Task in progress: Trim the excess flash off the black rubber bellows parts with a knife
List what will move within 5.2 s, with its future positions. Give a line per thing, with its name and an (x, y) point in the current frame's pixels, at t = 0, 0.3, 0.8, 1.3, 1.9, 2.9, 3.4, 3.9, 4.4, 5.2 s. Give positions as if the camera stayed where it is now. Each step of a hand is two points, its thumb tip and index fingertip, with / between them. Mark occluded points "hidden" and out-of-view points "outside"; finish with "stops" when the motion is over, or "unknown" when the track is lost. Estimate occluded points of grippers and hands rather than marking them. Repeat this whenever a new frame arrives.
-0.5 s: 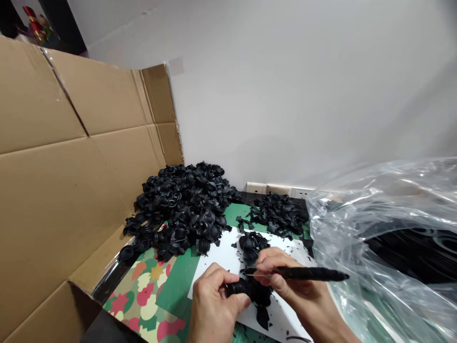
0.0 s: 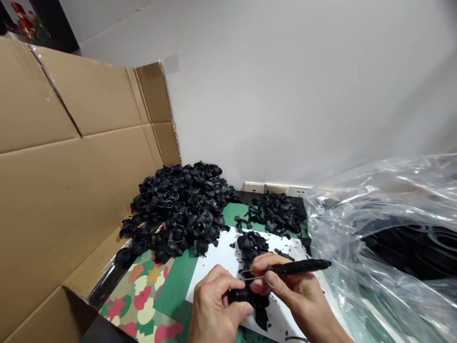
black-handled trimming tool: (289, 269) (284, 262) (290, 274) (287, 281) (313, 256) (267, 268) (264, 273) (271, 268) (272, 262) (295, 269)
black rubber bellows part: (241, 296) (246, 297) (240, 291) (240, 292) (241, 292) (236, 282) (240, 275) (242, 275) (240, 273) (233, 274)
left hand: (242, 303)/(248, 294) (249, 308)/(255, 294) (248, 297)/(252, 294) (252, 293)/(252, 291) (245, 303)/(246, 293) (240, 289)/(238, 277) (234, 254)/(243, 279) (251, 293)/(245, 263) (245, 280)/(241, 265) (237, 277)/(237, 273)
right hand: (266, 269)/(260, 269) (264, 264)/(256, 269) (265, 280)/(260, 281) (258, 286)/(254, 287) (277, 253)/(274, 252) (247, 275)/(251, 286) (244, 285)/(244, 290) (247, 273)/(251, 282) (250, 269)/(256, 285) (269, 265)/(260, 262)

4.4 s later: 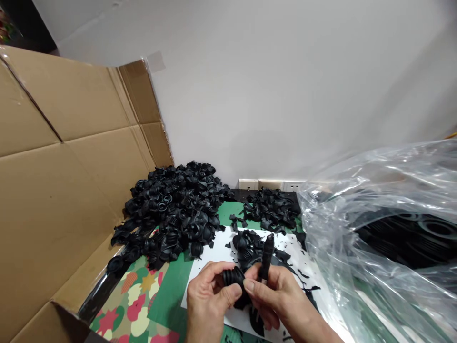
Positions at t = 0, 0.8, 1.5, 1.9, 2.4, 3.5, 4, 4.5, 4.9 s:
black-handled trimming tool: (266, 265) (288, 271) (281, 272) (297, 299) (280, 255) (261, 265) (261, 265) (284, 262) (282, 271)
black rubber bellows part: (233, 278) (227, 279) (229, 281) (242, 304) (232, 287) (233, 282) (233, 280) (231, 282) (230, 285)
left hand: (239, 285)/(235, 269) (231, 282)/(231, 278) (234, 286)/(236, 280) (247, 308)/(250, 305) (239, 297)/(238, 283) (237, 289)/(232, 271) (236, 289)/(234, 274) (233, 291)/(232, 277) (235, 297)/(235, 283)
right hand: (243, 274)/(250, 289) (261, 270)/(253, 266) (256, 275)/(251, 276) (267, 274)/(259, 276) (263, 254)/(261, 272) (241, 273)/(250, 290) (241, 270)/(251, 289) (266, 259)/(257, 271) (262, 272)/(248, 268)

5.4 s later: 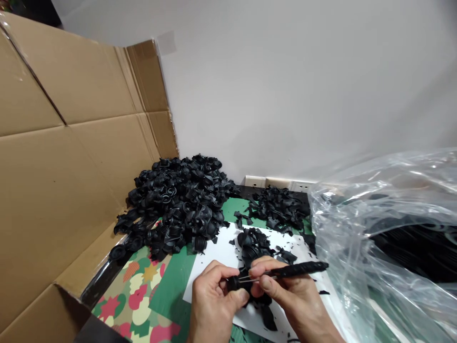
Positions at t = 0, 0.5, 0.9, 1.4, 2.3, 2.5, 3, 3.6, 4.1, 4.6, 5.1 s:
black-handled trimming tool: (284, 272) (290, 280) (310, 261) (266, 265) (268, 260) (268, 261) (298, 271) (289, 275) (326, 263) (306, 261) (297, 274)
black rubber bellows part: (239, 283) (239, 286) (242, 287) (239, 284) (242, 279) (242, 278) (235, 277) (235, 279) (242, 289) (228, 280) (227, 293)
left hand: (245, 293)/(245, 279) (250, 295)/(246, 281) (247, 299)/(245, 284) (244, 295)/(237, 275) (245, 285)/(241, 274) (243, 282)/(242, 278) (238, 283)/(239, 278) (241, 284)/(242, 279) (246, 300)/(244, 288) (230, 274)/(224, 261) (228, 302)/(226, 290)
right hand: (258, 276)/(254, 274) (257, 284)/(252, 285) (274, 258)/(271, 255) (248, 274)/(251, 286) (249, 270)/(254, 285) (247, 269)/(254, 286) (267, 276)/(259, 270) (259, 278)/(255, 278) (285, 250)/(282, 248) (281, 259)/(271, 266) (266, 278)/(257, 271)

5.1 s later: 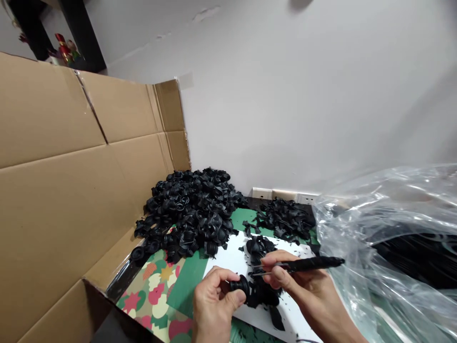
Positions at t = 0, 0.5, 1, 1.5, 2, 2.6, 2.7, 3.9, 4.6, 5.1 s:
black-handled trimming tool: (298, 265) (292, 285) (303, 269) (281, 261) (284, 261) (283, 261) (280, 262) (279, 272) stops
black rubber bellows part: (239, 286) (241, 290) (239, 274) (244, 273) (251, 273) (261, 274) (261, 276) (257, 279) stops
left hand: (240, 294)/(239, 283) (245, 294)/(244, 287) (235, 262)/(237, 275) (233, 258)/(248, 277) (246, 259)/(256, 279) (269, 280)/(256, 265) (272, 283)/(258, 266) (257, 287)/(252, 268) (257, 283)/(249, 270) (254, 277)/(249, 271)
right hand: (272, 266)/(265, 265) (263, 285)/(255, 287) (283, 266)/(278, 284) (268, 269)/(267, 279) (273, 266)/(271, 281) (273, 266)/(272, 282) (272, 267)/(272, 284) (266, 275)/(271, 290) (263, 277)/(269, 292) (262, 277)/(264, 292)

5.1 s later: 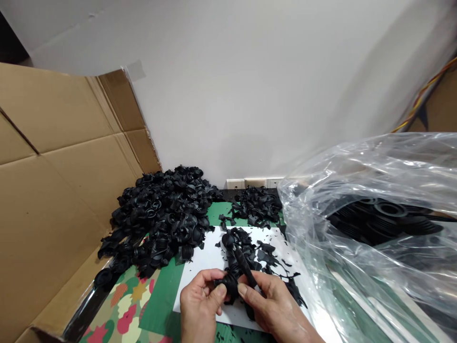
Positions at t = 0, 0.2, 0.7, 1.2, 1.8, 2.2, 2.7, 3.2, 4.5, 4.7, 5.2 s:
black-handled trimming tool: (247, 272) (247, 273) (253, 265) (264, 265) (280, 265) (274, 270) (273, 270) (262, 272) (277, 282) (278, 329) (289, 263)
black rubber bellows part: (227, 285) (227, 285) (227, 286) (226, 289) (231, 293) (233, 294) (233, 295) (234, 297) (231, 294) stops
left hand: (227, 282)/(222, 276) (227, 281)/(223, 276) (227, 288)/(223, 279) (228, 294)/(225, 284) (235, 296)/(231, 289) (236, 299)/(236, 293) (234, 297)/(237, 294) (236, 301)/(240, 297) (235, 297)/(236, 292) (237, 302)/(238, 295) (232, 305)/(233, 291)
right hand: (233, 281)/(237, 295) (233, 281)/(238, 296) (241, 272)/(242, 284) unknown

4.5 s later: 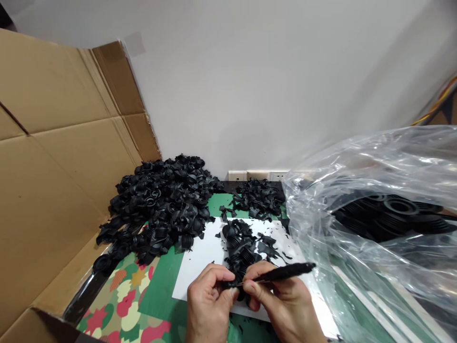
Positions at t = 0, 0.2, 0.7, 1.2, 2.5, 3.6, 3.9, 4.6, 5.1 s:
black-handled trimming tool: (278, 274) (278, 320) (293, 256) (282, 260) (247, 276) (265, 264) stops
left hand: (234, 286)/(235, 282) (237, 291)/(237, 285) (231, 294)/(232, 281) (231, 290)/(231, 281) (229, 289)/(236, 286) (236, 286)/(231, 273) (238, 282)/(233, 267) (242, 283)/(234, 269) (240, 279)/(235, 270)
right hand: (244, 281)/(248, 287) (248, 292)/(242, 302) (260, 259)/(261, 260) (254, 266)/(254, 269) (245, 281)/(245, 297) (244, 270)/(250, 288) (240, 272)/(245, 287) (243, 268)/(250, 286) (243, 266)/(251, 283)

